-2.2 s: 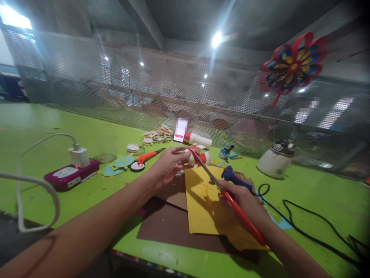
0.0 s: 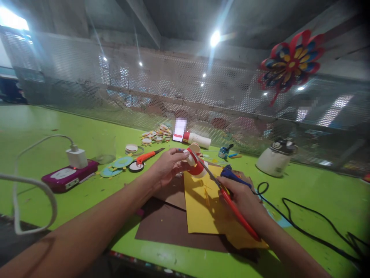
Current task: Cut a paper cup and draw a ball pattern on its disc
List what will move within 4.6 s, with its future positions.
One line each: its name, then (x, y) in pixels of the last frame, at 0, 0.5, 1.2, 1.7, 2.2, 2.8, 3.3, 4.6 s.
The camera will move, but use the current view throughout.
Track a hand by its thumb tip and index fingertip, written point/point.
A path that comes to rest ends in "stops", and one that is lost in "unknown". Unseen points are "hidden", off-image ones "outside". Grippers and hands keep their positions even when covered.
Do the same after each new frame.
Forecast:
right hand: (223, 191)/(212, 183) (222, 192)/(212, 184) (221, 193)/(211, 193) (219, 192)/(210, 187) (222, 196)/(212, 198) (221, 195)/(212, 183) (222, 194)/(212, 182) unknown

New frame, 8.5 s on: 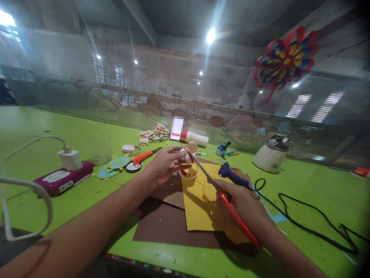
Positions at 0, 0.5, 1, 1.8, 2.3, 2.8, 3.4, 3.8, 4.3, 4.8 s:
right hand: (222, 195)/(211, 198) (222, 195)/(210, 192) (221, 194)/(209, 193) (220, 195)/(208, 192) (221, 192)/(209, 185) (221, 193)/(209, 191) (222, 194)/(210, 193) (221, 193)/(209, 182) stops

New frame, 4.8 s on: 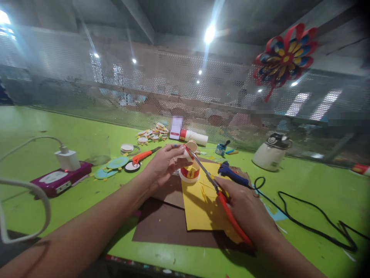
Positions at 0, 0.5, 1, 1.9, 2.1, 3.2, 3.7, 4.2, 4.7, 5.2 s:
left hand: (185, 149)/(184, 147) (185, 151)/(184, 147) (185, 150)/(184, 147) (190, 150)/(191, 147) (193, 150)/(194, 148) (192, 151)/(191, 146) (189, 150)/(188, 145) (191, 151)/(188, 145) (188, 147)/(187, 146) (189, 149)/(190, 148)

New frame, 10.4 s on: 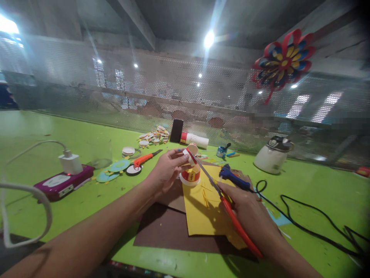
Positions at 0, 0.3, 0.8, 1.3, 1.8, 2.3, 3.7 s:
right hand: (221, 198)/(210, 191) (223, 199)/(210, 187) (225, 199)/(214, 185) stops

